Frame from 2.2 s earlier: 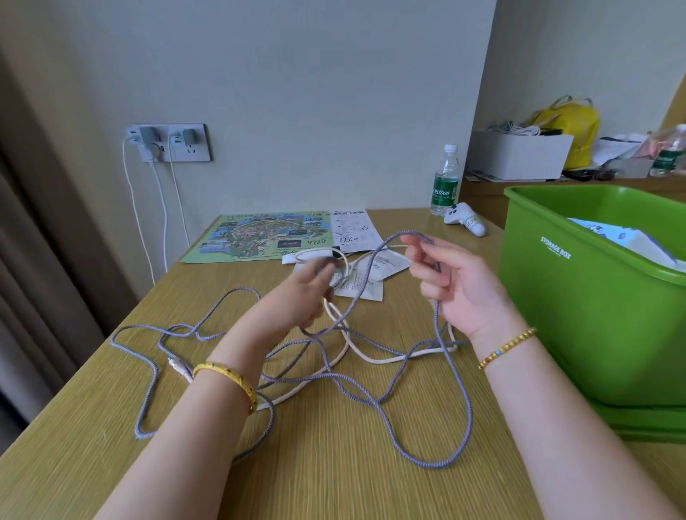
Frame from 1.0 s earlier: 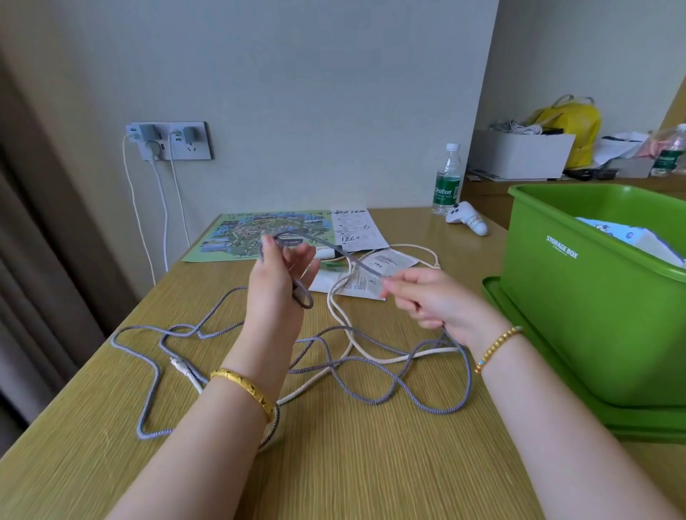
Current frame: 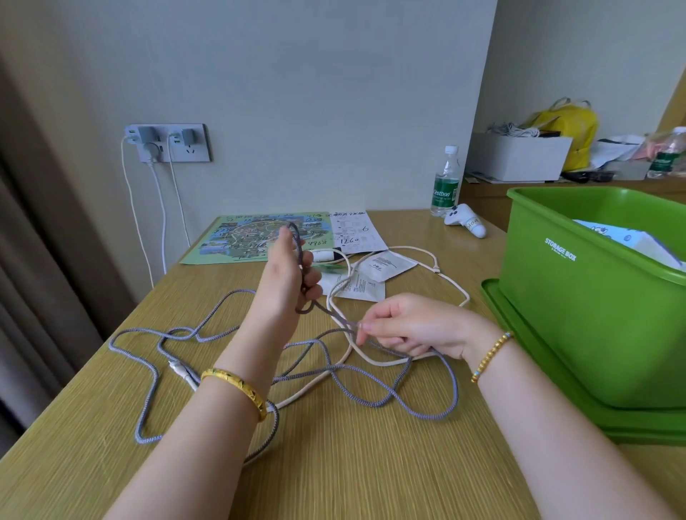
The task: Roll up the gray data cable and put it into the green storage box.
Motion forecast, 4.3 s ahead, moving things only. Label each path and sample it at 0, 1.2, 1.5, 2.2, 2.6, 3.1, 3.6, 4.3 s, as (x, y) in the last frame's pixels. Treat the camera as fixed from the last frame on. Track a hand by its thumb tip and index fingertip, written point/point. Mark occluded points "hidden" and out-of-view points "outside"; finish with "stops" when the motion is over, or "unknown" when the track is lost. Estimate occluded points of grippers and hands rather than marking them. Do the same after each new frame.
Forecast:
gray braided data cable: (313, 306) (352, 302) (348, 313) (311, 286) (328, 284) (310, 313) (380, 310) (310, 270)
left hand: (286, 225)/(304, 244) (365, 278)/(355, 305) (374, 275)/(372, 296) (287, 234)/(309, 248) (325, 239)/(347, 252) (277, 244)/(296, 257) (400, 328)/(376, 328) (306, 225)/(327, 254)
right hand: (358, 325)/(359, 344) (384, 269)/(373, 271) (377, 271)/(379, 281) (347, 310)/(343, 338) (346, 324)/(344, 348) (396, 289)/(395, 309) (424, 243)/(408, 245) (404, 261)/(399, 265)

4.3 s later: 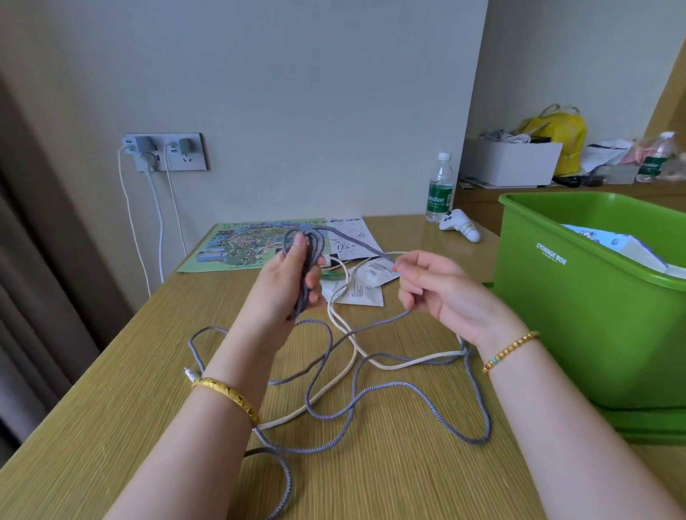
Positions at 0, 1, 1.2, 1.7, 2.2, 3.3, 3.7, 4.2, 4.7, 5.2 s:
gray braided data cable: (308, 277) (314, 282) (282, 285) (340, 288) (361, 296) (297, 274) (301, 273) (304, 275) (315, 273) (310, 270)
left hand: (302, 232)/(324, 260) (299, 247)/(314, 246) (258, 242)/(275, 241) (371, 290)/(359, 294) (364, 283)/(357, 311) (275, 237)/(292, 243) (280, 234)/(290, 240) (292, 240)/(301, 246) (304, 239)/(315, 242) (295, 234)/(301, 237)
right hand: (399, 267)/(395, 270) (352, 316)/(351, 326) (371, 319)/(373, 324) (395, 274)/(388, 289) (389, 271)/(383, 277) (346, 343)/(339, 346) (354, 325)/(333, 315) (362, 314)/(353, 324) (357, 306)/(358, 316) (355, 342)/(346, 330)

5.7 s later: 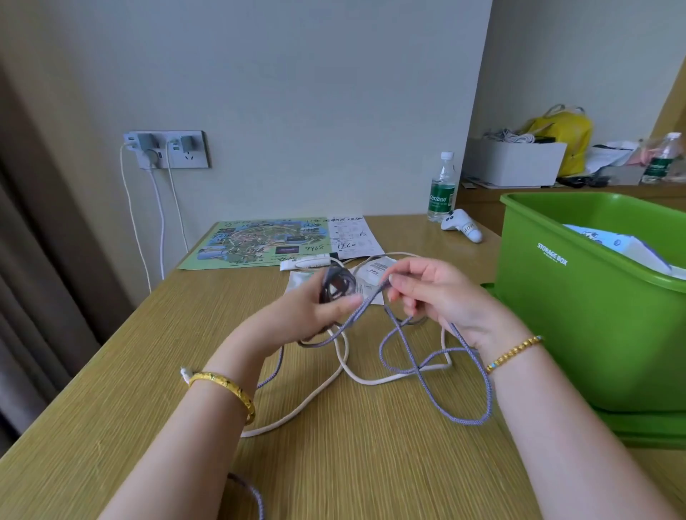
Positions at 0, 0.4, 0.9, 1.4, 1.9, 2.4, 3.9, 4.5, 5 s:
gray braided data cable: (339, 285) (347, 299) (295, 276) (318, 275) (332, 280) (301, 269) (361, 294) (363, 300) (326, 272)
left hand: (364, 291)/(360, 284) (363, 316)/(370, 302) (286, 257)/(306, 276) (314, 265)/(310, 294) (331, 271)/(323, 298) (278, 237)/(303, 238) (370, 312)/(367, 318) (370, 292)/(373, 312) (324, 249)/(338, 280)
right hand: (385, 282)/(378, 283) (394, 266)/(391, 269) (365, 322)/(356, 326) (430, 270)/(403, 253) (410, 240)/(388, 260) (355, 303)/(349, 326) (397, 263)/(372, 245) (369, 284)/(374, 294) (397, 259)/(396, 278)

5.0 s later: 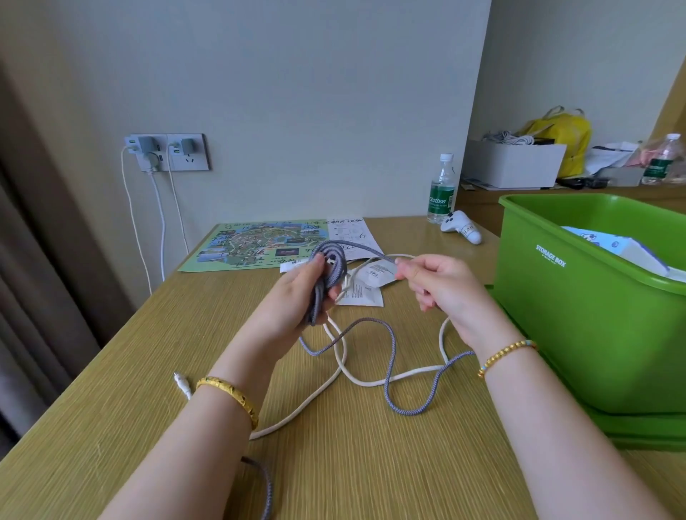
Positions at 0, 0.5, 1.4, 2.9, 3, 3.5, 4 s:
gray braided data cable: (325, 274) (296, 271) (289, 257) (293, 265) (293, 265) (307, 273) (281, 255)
left hand: (323, 252)/(337, 282) (278, 249)/(306, 255) (284, 240)/(290, 258) (284, 239)/(309, 250) (280, 242)/(304, 247) (293, 249)/(307, 256) (297, 236)/(284, 246)
right hand: (395, 261)/(395, 280) (344, 323)/(352, 347) (392, 269)/(387, 263) (387, 275)/(386, 297) (374, 290)/(380, 315) (354, 333)/(357, 342) (379, 270)/(384, 283)

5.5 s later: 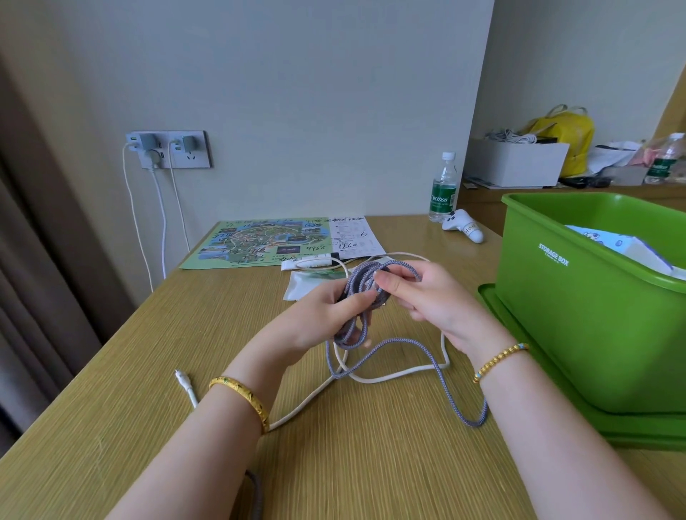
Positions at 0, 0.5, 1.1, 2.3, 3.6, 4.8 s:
gray braided data cable: (360, 298) (377, 313) (315, 264) (324, 271) (342, 284) (300, 266)
left hand: (378, 289)/(374, 309) (388, 312)/(367, 336) (301, 239)/(325, 242) (342, 263)/(326, 266) (345, 286)/(324, 305) (277, 230)/(296, 245)
right hand: (371, 272)/(384, 287) (399, 249)/(399, 261) (371, 301)/(371, 327) (374, 296)/(358, 281) (414, 254)/(411, 247) (349, 318)/(345, 341)

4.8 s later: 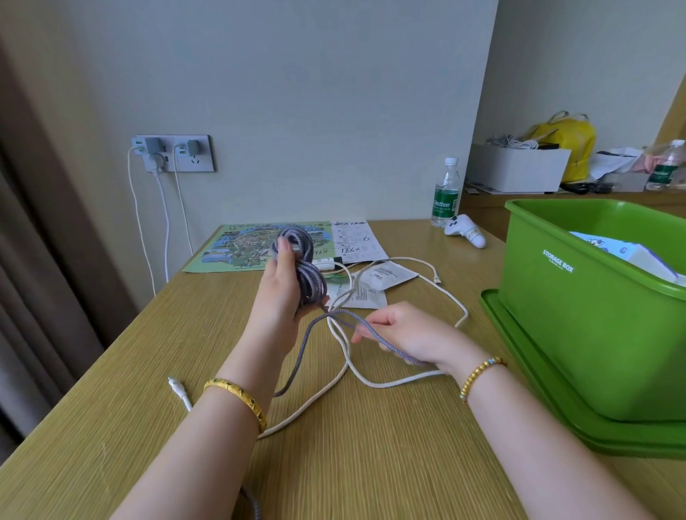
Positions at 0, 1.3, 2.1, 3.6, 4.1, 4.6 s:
gray braided data cable: (304, 270) (366, 310) (365, 307) (307, 274) (322, 285) (365, 317)
left hand: (282, 235)/(300, 249) (366, 330)/(360, 321) (370, 297)/(364, 317) (287, 249)/(302, 260) (324, 269)/(311, 287) (376, 329)/(368, 317)
right hand: (353, 323)/(349, 346) (391, 270)/(384, 268) (377, 291)/(376, 288) (345, 331)/(343, 353) (385, 296)/(377, 285) (389, 282)/(382, 277)

